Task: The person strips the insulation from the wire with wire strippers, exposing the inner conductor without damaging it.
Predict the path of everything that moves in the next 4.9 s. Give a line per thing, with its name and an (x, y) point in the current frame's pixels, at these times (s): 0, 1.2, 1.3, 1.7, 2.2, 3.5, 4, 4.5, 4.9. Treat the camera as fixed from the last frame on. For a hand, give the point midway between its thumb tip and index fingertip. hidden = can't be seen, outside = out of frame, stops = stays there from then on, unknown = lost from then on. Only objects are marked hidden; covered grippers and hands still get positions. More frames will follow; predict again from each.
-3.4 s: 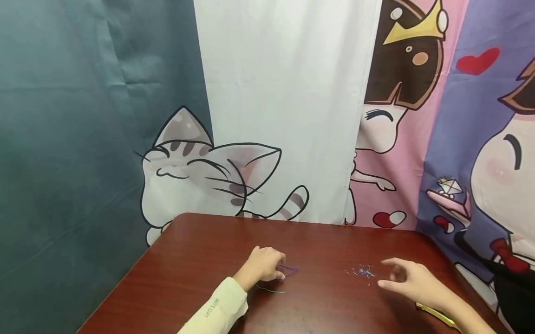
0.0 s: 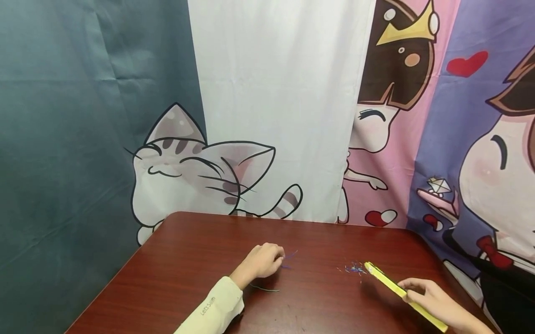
yellow and black wire stripper: (400, 292) (352, 268) (350, 266) (342, 264) stops
thin purple wire: (283, 260) (299, 257) (300, 255) (298, 249) (295, 245) stops
left hand: (282, 261) (302, 259) (303, 257) (305, 252) (305, 247) stops
right hand: (403, 294) (349, 274) (347, 273) (339, 273) (334, 269) stops

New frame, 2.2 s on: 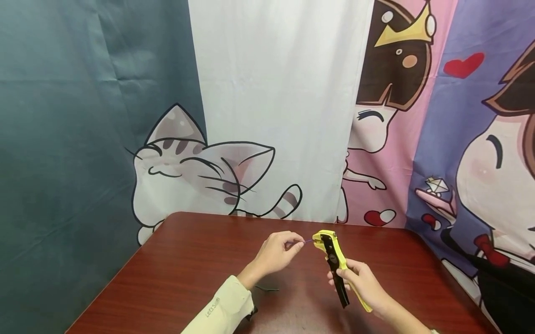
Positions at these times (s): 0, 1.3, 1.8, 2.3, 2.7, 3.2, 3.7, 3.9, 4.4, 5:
yellow and black wire stripper: (335, 263) (337, 262) (336, 261) (337, 262) (339, 263) (340, 264) (340, 263) (340, 262) (337, 259) (349, 256)
thin purple wire: (294, 244) (293, 241) (294, 241) (294, 243) (295, 244) (295, 244) (296, 244) (296, 244) (292, 242) (283, 238)
left hand: (304, 246) (304, 243) (305, 243) (305, 245) (307, 246) (308, 246) (308, 247) (308, 247) (307, 245) (295, 237)

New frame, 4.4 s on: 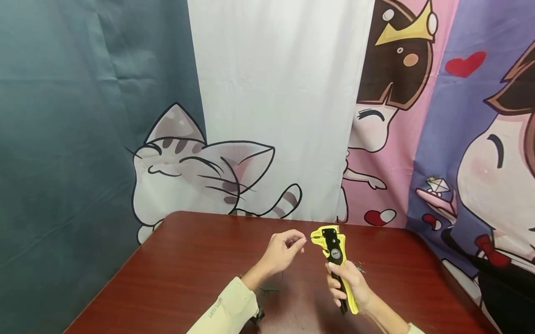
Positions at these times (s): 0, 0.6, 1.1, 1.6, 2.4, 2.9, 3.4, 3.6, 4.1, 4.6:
yellow and black wire stripper: (337, 259) (349, 256) (348, 257) (344, 258) (344, 255) (339, 260) (341, 248) (346, 244) stops
left hand: (306, 245) (295, 237) (296, 239) stops
right hand: (330, 272) (342, 270) (340, 272) (336, 265) (332, 256) (332, 277) (338, 258) (340, 250) (332, 260) (335, 270)

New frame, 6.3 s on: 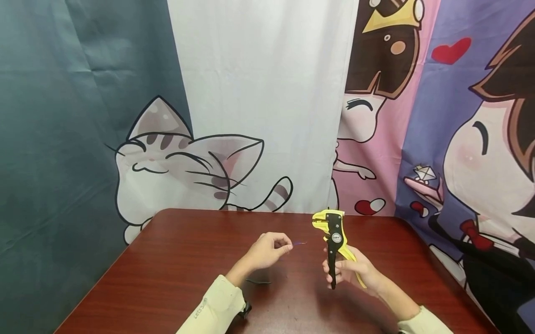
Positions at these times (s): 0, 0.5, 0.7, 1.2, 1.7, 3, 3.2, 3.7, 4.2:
yellow and black wire stripper: (337, 242) (336, 242) (336, 241) (338, 243) (334, 243) (328, 245) stops
thin purple wire: (282, 245) (281, 240) (282, 240) (283, 227) (273, 230) (265, 236) stops
left hand: (291, 250) (295, 248) (296, 245) (294, 233) (279, 235) (273, 254) (273, 260) stops
right hand: (331, 260) (329, 260) (329, 260) (332, 262) (327, 261) (321, 265) stops

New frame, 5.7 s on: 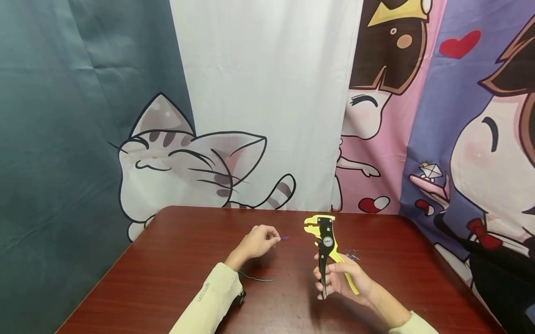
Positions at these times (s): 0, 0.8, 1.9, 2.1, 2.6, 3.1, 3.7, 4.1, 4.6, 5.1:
thin purple wire: (269, 238) (280, 232) (285, 232) (285, 231) (285, 231) (285, 231) (284, 231) stops
left hand: (279, 242) (288, 234) (296, 233) (296, 234) (298, 234) (297, 234) (295, 234) stops

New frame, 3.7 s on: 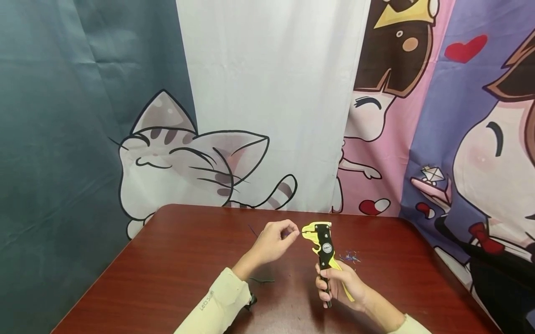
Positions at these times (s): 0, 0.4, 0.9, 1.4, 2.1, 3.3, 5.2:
yellow and black wire stripper: (327, 252) (326, 252) (325, 249) (325, 249) (325, 249) (324, 249) (366, 233)
thin purple wire: (288, 232) (286, 232) (285, 232) (285, 232) (283, 230) (282, 231) (260, 222)
left hand: (298, 235) (298, 235) (296, 235) (294, 235) (294, 233) (292, 234) (262, 224)
right hand: (321, 275) (319, 274) (320, 271) (320, 272) (319, 271) (319, 275) (356, 251)

